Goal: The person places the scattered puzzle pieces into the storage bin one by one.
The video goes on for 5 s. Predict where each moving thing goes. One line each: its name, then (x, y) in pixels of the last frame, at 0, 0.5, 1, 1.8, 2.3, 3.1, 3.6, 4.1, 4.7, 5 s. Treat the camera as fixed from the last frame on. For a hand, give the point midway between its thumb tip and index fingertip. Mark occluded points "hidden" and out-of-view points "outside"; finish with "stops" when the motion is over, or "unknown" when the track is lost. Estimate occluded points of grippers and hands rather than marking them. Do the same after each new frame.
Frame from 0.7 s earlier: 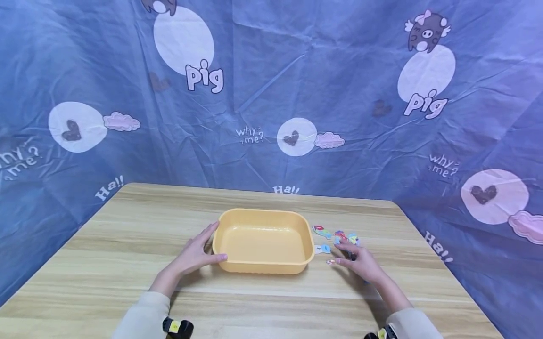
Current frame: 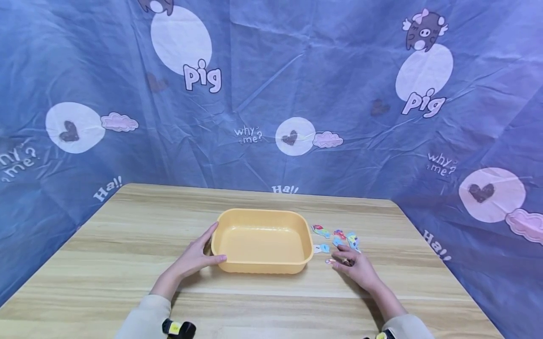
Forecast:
small pink and white puzzle piece: (329, 261) (329, 261) (329, 261) (329, 260) (330, 257) (330, 240) (318, 226) (307, 214) (290, 204) (284, 201)
right hand: (339, 262) (337, 264) (337, 264) (337, 263) (338, 259) (337, 241) (329, 228) (314, 216) (297, 205) (290, 203)

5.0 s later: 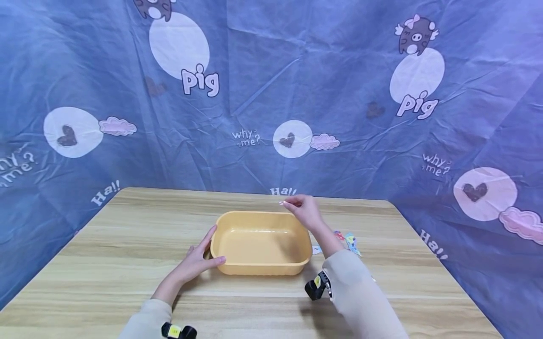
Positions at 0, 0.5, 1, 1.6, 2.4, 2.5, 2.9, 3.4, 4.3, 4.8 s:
small pink and white puzzle piece: (283, 202) (267, 202) (253, 204) (241, 213) (231, 221) (231, 221) (230, 224) (231, 229) stops
right hand: (288, 204) (272, 204) (258, 207) (246, 216) (236, 224) (235, 224) (234, 227) (236, 231) stops

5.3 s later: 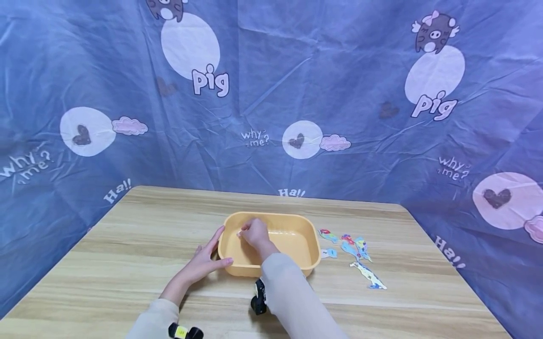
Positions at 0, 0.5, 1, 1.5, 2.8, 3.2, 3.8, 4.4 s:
right hand: (244, 235) (246, 226) (257, 219) (264, 212) (328, 225) (336, 234) (341, 242) (340, 250)

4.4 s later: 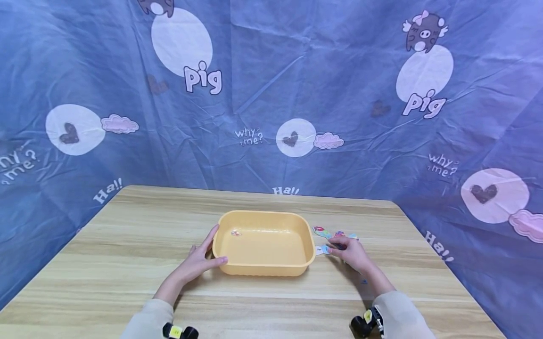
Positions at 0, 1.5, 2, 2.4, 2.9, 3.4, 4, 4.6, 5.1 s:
white and blue puzzle piece: (323, 250) (322, 248) (323, 246) (322, 240) (321, 233) (318, 222) (303, 207) (283, 205) (267, 208)
right hand: (334, 247) (332, 251) (333, 249) (334, 244) (334, 237) (329, 225) (313, 211) (292, 209) (276, 212)

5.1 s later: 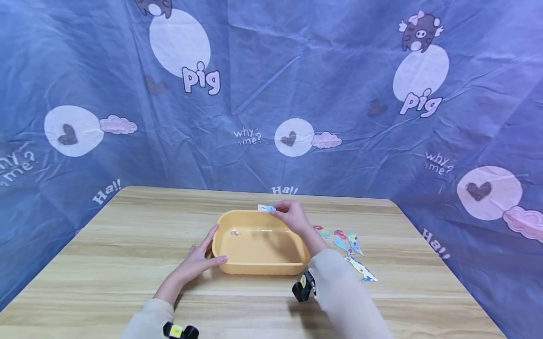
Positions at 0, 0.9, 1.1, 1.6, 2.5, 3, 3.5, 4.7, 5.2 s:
white and blue puzzle piece: (266, 208) (253, 219) (252, 221) (253, 226) (254, 230) stops
right hand: (276, 212) (262, 222) (261, 224) (262, 229) (263, 232) (262, 233) (262, 234) (263, 225) (272, 214)

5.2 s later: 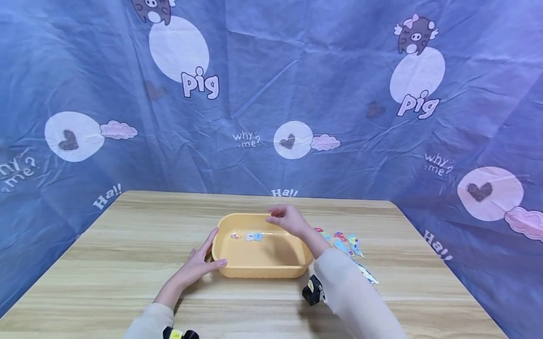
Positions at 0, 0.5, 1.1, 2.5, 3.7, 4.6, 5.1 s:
right hand: (272, 217) (297, 211) (326, 222) (335, 238) stops

